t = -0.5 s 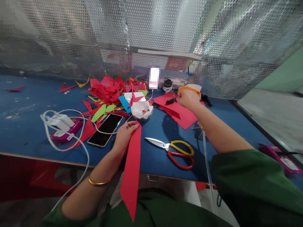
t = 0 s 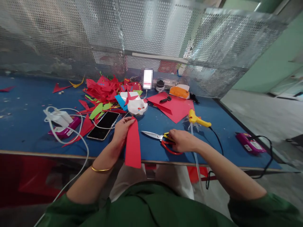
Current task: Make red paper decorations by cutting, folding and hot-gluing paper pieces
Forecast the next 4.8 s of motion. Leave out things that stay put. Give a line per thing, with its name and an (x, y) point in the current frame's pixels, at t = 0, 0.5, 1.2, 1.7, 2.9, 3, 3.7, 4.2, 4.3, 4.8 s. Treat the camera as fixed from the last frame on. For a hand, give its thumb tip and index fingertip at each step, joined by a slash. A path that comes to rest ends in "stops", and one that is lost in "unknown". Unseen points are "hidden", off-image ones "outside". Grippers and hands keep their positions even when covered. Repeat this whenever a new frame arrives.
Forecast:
folded red paper triangle: (133, 145) (133, 140) (154, 152) (160, 111) (156, 131) (156, 131) (154, 131) stops
red and yellow scissors: (162, 137) (172, 112) stops
left hand: (138, 119)/(133, 119) (138, 120)/(134, 119) (147, 115)/(146, 112) (152, 121)/(153, 118) (138, 139)/(139, 140) (138, 139)/(139, 140) (136, 139)/(137, 141) stops
right hand: (174, 145)/(171, 141) (174, 119)/(175, 119) (155, 141)/(158, 141) (168, 119)/(165, 120) (164, 138)/(161, 135) (163, 137)/(162, 134) (160, 135)/(164, 133) stops

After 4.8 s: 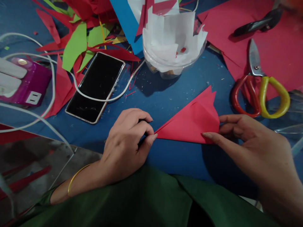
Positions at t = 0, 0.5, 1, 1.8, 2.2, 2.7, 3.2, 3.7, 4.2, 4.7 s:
folded red paper triangle: (194, 122) (194, 121) (192, 121) (196, 118) (196, 119) (196, 118) (200, 122) (201, 124) (199, 125) (192, 124)
left hand: (152, 133)/(152, 136) (151, 133)/(151, 137) (151, 132)/(151, 137) (166, 145)/(185, 137) (169, 149)/(184, 134) (183, 157)/(193, 138) (185, 159)/(194, 139) (186, 160)/(195, 140) (182, 166)/(184, 138) (144, 160)/(147, 140)
right hand: (205, 131)/(215, 123) (204, 129)/(215, 120) (202, 129)/(213, 120) (202, 128)/(211, 120) (202, 128)/(211, 119) (202, 126)/(213, 119) (240, 137)/(240, 123) (212, 171)/(211, 142) (198, 169)/(197, 141) (201, 150)/(190, 136)

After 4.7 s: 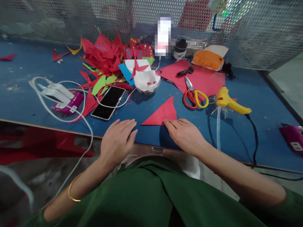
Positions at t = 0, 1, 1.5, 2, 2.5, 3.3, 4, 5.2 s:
folded red paper triangle: (163, 114) (167, 86) (180, 85) (182, 82) (169, 104) (172, 118) (179, 110) (182, 84)
left hand: (137, 131)/(138, 123) (171, 87)/(169, 92) (174, 80)/(176, 101) (178, 104)/(173, 108) (178, 93)/(176, 98) (182, 104)/(178, 112) (181, 107)/(177, 112) (179, 90)/(173, 95)
right hand: (171, 128)/(164, 122) (185, 92)/(179, 84) (185, 90)/(189, 90) (186, 90)/(189, 89) (174, 103)/(175, 99) (181, 97)/(185, 102) (182, 96)/(182, 96) (182, 97)/(182, 94)

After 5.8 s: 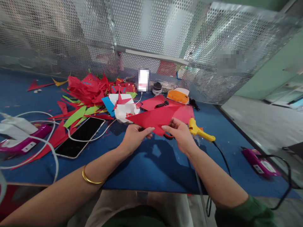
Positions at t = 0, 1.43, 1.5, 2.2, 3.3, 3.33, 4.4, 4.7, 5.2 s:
folded red paper triangle: (156, 119) (151, 124) (151, 124) (149, 125) (142, 126) (142, 126) (144, 114) (141, 113) (141, 117)
left hand: (156, 128)/(153, 134) (145, 116)/(143, 118) (145, 116)/(143, 117) (143, 117)/(142, 117) (137, 111)/(129, 122) (137, 110)/(129, 122) (152, 121)/(150, 123) stops
right hand: (160, 127)/(162, 122) (174, 116)/(173, 118) (174, 116)/(173, 118) (169, 120)/(171, 120) (157, 139)/(161, 139) (157, 139)/(161, 139) (158, 130)/(160, 132) (156, 131)/(158, 134) (156, 132)/(158, 136)

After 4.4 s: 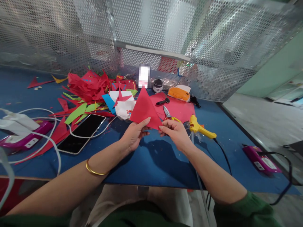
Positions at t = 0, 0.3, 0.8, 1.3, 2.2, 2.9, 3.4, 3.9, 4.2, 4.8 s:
folded red paper triangle: (144, 110) (141, 110) (142, 113) (141, 110) (136, 107) (129, 102) (124, 102) stops
red and yellow scissors: (169, 118) (169, 118) (169, 118) (169, 118) (169, 119) (168, 125) (168, 132) (164, 135) stops
left hand: (153, 118)/(151, 120) (152, 118)/(149, 120) (151, 119)/(150, 120) (152, 119)/(149, 122) (144, 116)/(143, 116) (138, 111)/(137, 111) (133, 110)/(133, 110) stops
right hand: (158, 126)/(160, 128) (157, 128)/(159, 131) (156, 129)/(159, 133) (157, 131)/(158, 134) (172, 127)/(172, 123) (164, 135)/(164, 125) (163, 142)/(163, 128) (163, 142)/(161, 129) (163, 142)/(160, 129) (163, 141)/(159, 131)

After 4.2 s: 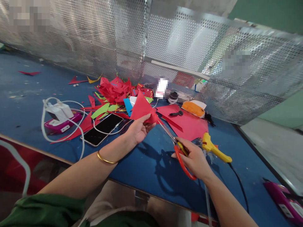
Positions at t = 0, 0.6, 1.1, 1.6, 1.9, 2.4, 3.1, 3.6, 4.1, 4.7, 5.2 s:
left hand: (150, 115)/(150, 115) (151, 116)/(151, 116) (151, 116)/(151, 116) (153, 118)/(152, 117) (153, 119)/(152, 118) (155, 120)/(153, 118) (155, 118)/(152, 117) (153, 118)/(151, 117) (153, 117)/(150, 116) (155, 120)/(152, 118) (157, 124)/(156, 123)

